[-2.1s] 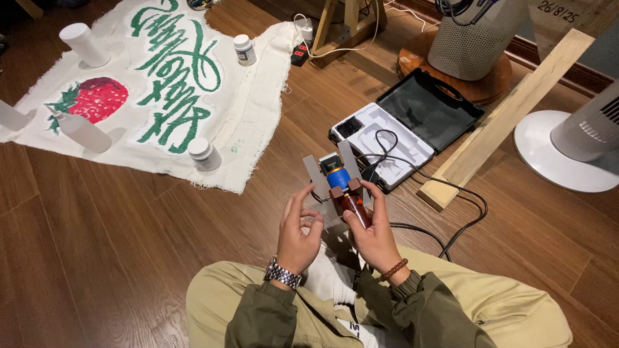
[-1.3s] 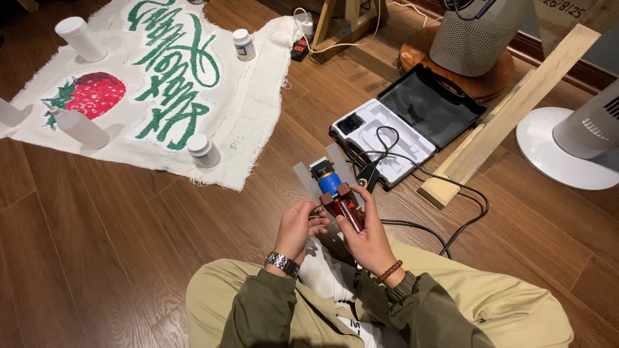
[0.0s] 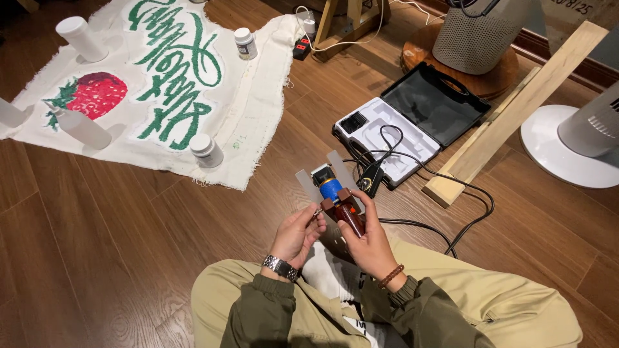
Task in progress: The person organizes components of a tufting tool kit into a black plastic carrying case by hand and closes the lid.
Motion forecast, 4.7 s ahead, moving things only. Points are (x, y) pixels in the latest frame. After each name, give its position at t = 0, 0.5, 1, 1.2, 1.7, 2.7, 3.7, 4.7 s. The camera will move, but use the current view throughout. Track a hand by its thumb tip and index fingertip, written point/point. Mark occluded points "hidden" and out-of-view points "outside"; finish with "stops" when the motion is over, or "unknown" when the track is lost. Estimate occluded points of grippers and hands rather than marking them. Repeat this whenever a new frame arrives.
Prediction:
blue and maroon electric trimmer: (339, 199) (343, 196) (326, 209) (316, 220) (318, 233) (317, 229) (319, 220) (307, 220)
brown trimmer guide with acrylic base: (335, 206) (339, 205) (320, 212) (314, 223) (314, 235) (314, 231) (324, 228) (317, 239)
long metal bolt: (336, 201) (341, 197) (325, 208) (315, 216) (323, 231) (368, 217) hidden hidden
left hand: (312, 205)/(319, 210) (311, 207)/(316, 205) (324, 215)/(319, 198) (314, 225)/(313, 214) (316, 241)/(317, 227) (315, 235)/(315, 223) (325, 236)/(325, 217) (316, 216)/(313, 228)
right hand: (342, 223)/(351, 191) (346, 219)/(357, 187) (330, 230)/(340, 199) (329, 227)/(329, 210) (337, 232)/(334, 224) (369, 205)/(367, 213) (329, 244)/(334, 244) (328, 243)/(324, 231)

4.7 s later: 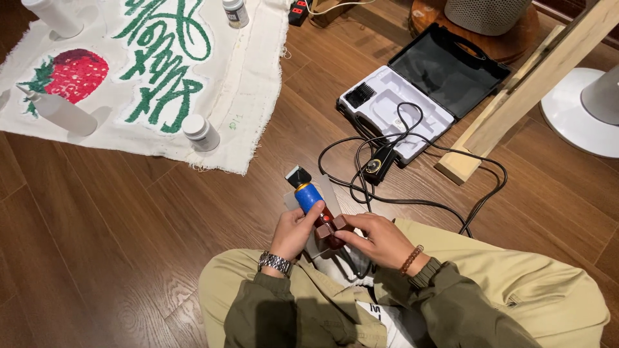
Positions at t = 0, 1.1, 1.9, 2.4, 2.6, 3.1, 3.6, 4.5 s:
blue and maroon electric trimmer: (315, 209) (269, 171) (270, 169) (295, 174) (307, 170) (333, 171) (407, 110) (398, 103)
brown trimmer guide with acrylic base: (329, 232) (302, 219) (281, 164) stops
left hand: (325, 204)/(322, 215) (262, 168)/(269, 178) (286, 166)/(269, 158) (306, 159)/(304, 165) (315, 155)/(313, 161) (345, 156)/(342, 166) (313, 164)/(315, 149) (266, 163)/(266, 158)
right hand: (340, 234)/(335, 220) (312, 224)/(311, 211) (297, 159)/(294, 168) (306, 210)/(304, 204) (311, 200)/(317, 201) (334, 211)/(349, 191) (403, 133)/(416, 130) (410, 96)/(408, 90)

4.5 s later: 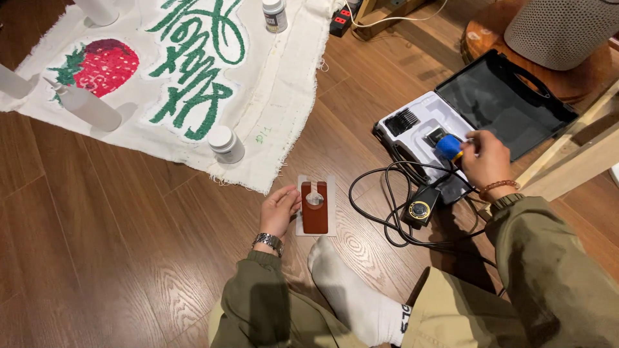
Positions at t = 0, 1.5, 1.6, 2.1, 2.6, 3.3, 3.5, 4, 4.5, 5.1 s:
brown trimmer guide with acrylic base: (315, 208) (315, 208) (315, 208) (318, 206) (317, 206) (316, 207) (319, 208) (320, 207) (322, 204) (336, 224)
long metal bolt: hidden (342, 186) (342, 186) (337, 187) (349, 193) (337, 191) (327, 190) (325, 188) (323, 180) (338, 188)
small metal wing nut: hidden (302, 190) (302, 189) (307, 190) (306, 187) (305, 189) (308, 190) (301, 193) (306, 181) (316, 187)
left hand: (294, 195)/(294, 188) (299, 188)/(297, 186) (299, 188)/(297, 185) (303, 190)/(302, 187) (303, 186)/(303, 183) (303, 188)/(303, 185) (304, 188)/(304, 185) (297, 190)/(296, 188) (304, 184)/(301, 177) (317, 192)/(313, 179)
right hand: (471, 146)/(468, 138) (358, 182)/(366, 182) (358, 183)/(366, 183) (352, 184)/(360, 185) (367, 193)/(375, 194) (353, 189)/(363, 191) (346, 192)/(349, 196) (330, 197)/(342, 192) (335, 188)/(345, 181) (349, 198)/(360, 188)

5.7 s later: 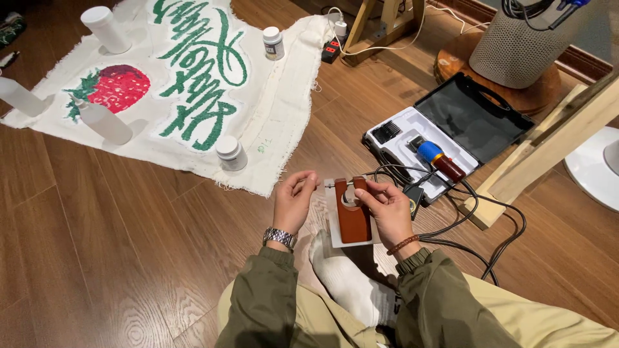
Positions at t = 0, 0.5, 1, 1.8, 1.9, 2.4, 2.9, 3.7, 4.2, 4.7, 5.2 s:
brown trimmer guide with acrylic base: (352, 211) (355, 218) (357, 221) (360, 219) (359, 217) (360, 222) (360, 223) (360, 225) (359, 225) (355, 228) (343, 213)
long metal bolt: (346, 183) (348, 188) (351, 191) (354, 187) (354, 186) (354, 192) (356, 193) (355, 196) (355, 195) (351, 198) (338, 191)
small metal wing nut: (326, 184) (329, 189) (333, 193) (336, 189) (335, 188) (336, 193) (337, 195) (337, 197) (338, 196) (332, 200) (321, 191)
left hand: (315, 177)/(313, 173) (305, 172)/(327, 187) (280, 168)/(324, 190) (285, 170)/(327, 177) (324, 192)/(326, 186) (316, 177)/(329, 180) (319, 175)/(325, 181) (328, 188)/(325, 187) (339, 205)/(337, 191) (331, 208)/(333, 204) (336, 200)/(334, 180)
right hand: (358, 193)/(366, 184) (360, 198)/(370, 189) (362, 202)/(372, 194) (366, 199)/(376, 191) (365, 199)/(375, 190) (364, 203)/(374, 194) (365, 204)/(375, 194) (365, 206)/(374, 199) (365, 204)/(375, 197) (360, 207)/(369, 199) (349, 200)/(357, 192)

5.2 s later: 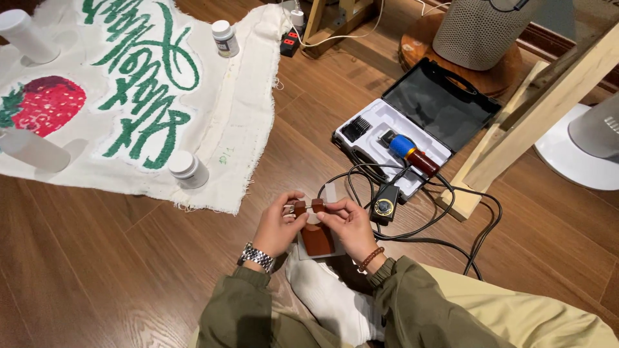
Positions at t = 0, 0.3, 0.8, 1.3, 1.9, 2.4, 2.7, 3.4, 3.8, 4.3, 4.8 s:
blue and maroon electric trimmer: (409, 152) (409, 152) (414, 150) (408, 172) (401, 168) (374, 155) (375, 155) (374, 158) stops
brown trimmer guide with acrylic base: (314, 230) (291, 219) (275, 227) (269, 229) stops
black carrying case with white insert: (416, 126) (416, 126) (416, 126) (416, 126) (383, 154) (382, 151) (380, 154) (376, 157) stops
black power cord with dial controller: (385, 204) (385, 204) (385, 204) (385, 204) (385, 204) (385, 204) (385, 204) (385, 204) (385, 204) (396, 245) (362, 247)
long metal bolt: (308, 206) (288, 194) (279, 202) stops
small metal wing nut: (289, 208) hidden hidden hidden (264, 199) stops
left hand: (305, 217)/(301, 195) (289, 204)/(291, 191) (278, 208)/(282, 187) (349, 178)/(355, 162) (359, 189)/(357, 184) (360, 186)/(356, 182) (360, 188)/(355, 180) (377, 160)/(390, 154) (418, 181)/(413, 167) (375, 211)/(367, 205) (358, 218)/(338, 223)
right hand: (319, 215)/(327, 205) (373, 168)/(376, 162) (406, 159)/(422, 149) (412, 180)/(413, 165) (404, 175)/(403, 155) (380, 158)/(381, 143) (383, 163)/(385, 135) (423, 169)/(420, 167) (447, 207)/(437, 190) (471, 209)/(468, 194) (471, 235)/(460, 228)

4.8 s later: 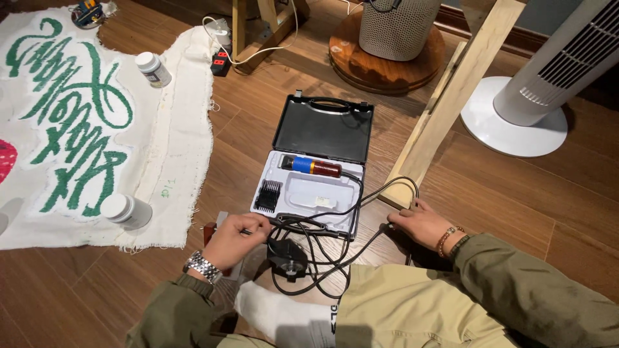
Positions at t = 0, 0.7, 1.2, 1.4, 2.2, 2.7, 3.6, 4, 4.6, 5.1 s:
black power cord with dial controller: (287, 258) (264, 253) (269, 266) (267, 251) (248, 190) (262, 193) (287, 242) (294, 227) (219, 297) (229, 268)
left hand: (266, 234)/(243, 244) (206, 208)/(205, 230) (231, 218)/(224, 239) (232, 204)/(225, 222) (219, 169)/(210, 182) (231, 170)/(211, 176) (265, 174)/(271, 189) (312, 233)/(277, 205) (203, 300)/(228, 269) outside
right hand: (400, 225)/(390, 220) (342, 280)/(341, 262) (345, 218)/(337, 205) (358, 207)/(352, 200) (333, 185)/(331, 179) (290, 203)/(288, 200) (277, 184)/(272, 199) (292, 173)/(281, 181) (292, 177)/(287, 187) (333, 168)/(328, 164)

